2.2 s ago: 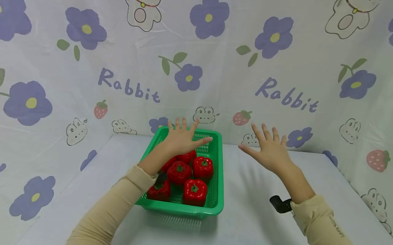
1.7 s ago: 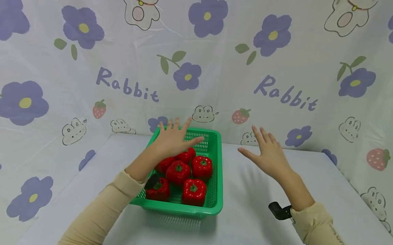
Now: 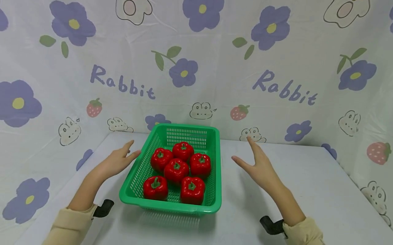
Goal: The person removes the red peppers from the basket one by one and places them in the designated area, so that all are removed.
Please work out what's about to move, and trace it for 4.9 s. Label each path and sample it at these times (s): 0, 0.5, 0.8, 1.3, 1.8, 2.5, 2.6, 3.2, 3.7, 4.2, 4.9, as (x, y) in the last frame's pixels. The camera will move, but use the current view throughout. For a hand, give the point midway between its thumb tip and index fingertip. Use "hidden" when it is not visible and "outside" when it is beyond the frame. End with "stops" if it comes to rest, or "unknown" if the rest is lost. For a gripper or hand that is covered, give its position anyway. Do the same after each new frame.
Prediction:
left hand: (147, 144) (149, 149) (150, 149) stops
right hand: (240, 144) (234, 146) (230, 147) (224, 148) (217, 148) (203, 146) (201, 146) (190, 148) (178, 153) (172, 158) (172, 160)

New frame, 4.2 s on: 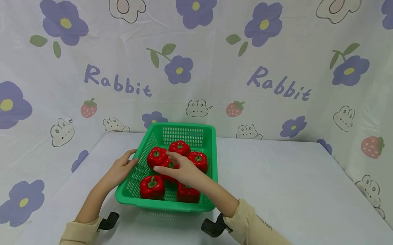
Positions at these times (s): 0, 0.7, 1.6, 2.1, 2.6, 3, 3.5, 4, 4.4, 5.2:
right hand: (169, 156) (169, 158) (157, 168) (156, 173) (156, 174) (157, 176) (156, 179) (155, 178) (155, 174) (156, 170)

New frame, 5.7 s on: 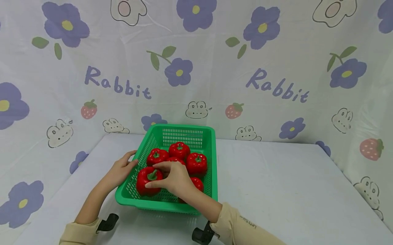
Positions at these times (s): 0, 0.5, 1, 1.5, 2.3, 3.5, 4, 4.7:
red bell pepper: (150, 181) (153, 177) (160, 166) (174, 155) (222, 140) (238, 163) (239, 167) (237, 167)
right hand: (157, 169) (161, 164) (168, 156) (183, 144) (229, 135) (241, 154) stops

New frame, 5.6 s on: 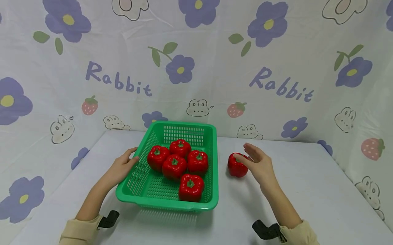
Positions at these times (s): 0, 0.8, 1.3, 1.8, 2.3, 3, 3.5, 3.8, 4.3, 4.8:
red bell pepper: (191, 188) (191, 188) (191, 188) (191, 188) (191, 188) (191, 188) (190, 188) (186, 187) (186, 179) (200, 164)
right hand: (240, 146) (222, 154) (210, 158) (197, 163) (192, 166) (191, 172) (191, 178) (190, 179) (193, 167) (209, 155)

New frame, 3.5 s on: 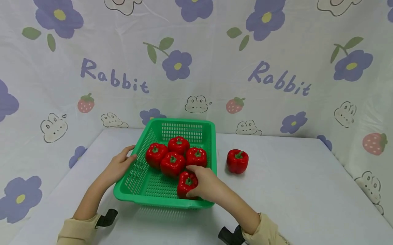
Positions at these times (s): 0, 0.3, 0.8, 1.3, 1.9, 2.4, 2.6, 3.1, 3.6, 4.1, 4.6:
red bell pepper: (189, 185) (185, 184) (185, 176) (199, 161) (227, 147) (252, 144) (260, 144) (269, 151) (271, 158) (270, 163) (270, 163)
right hand: (190, 175) (188, 176) (192, 164) (208, 152) (235, 141) (260, 137) (267, 138) (274, 144) (274, 152) (272, 156) (270, 156)

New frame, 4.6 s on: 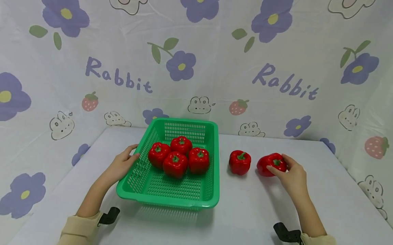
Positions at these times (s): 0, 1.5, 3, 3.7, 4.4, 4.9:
right hand: (272, 157) (269, 151) (259, 140) (240, 137) (226, 135) (215, 131)

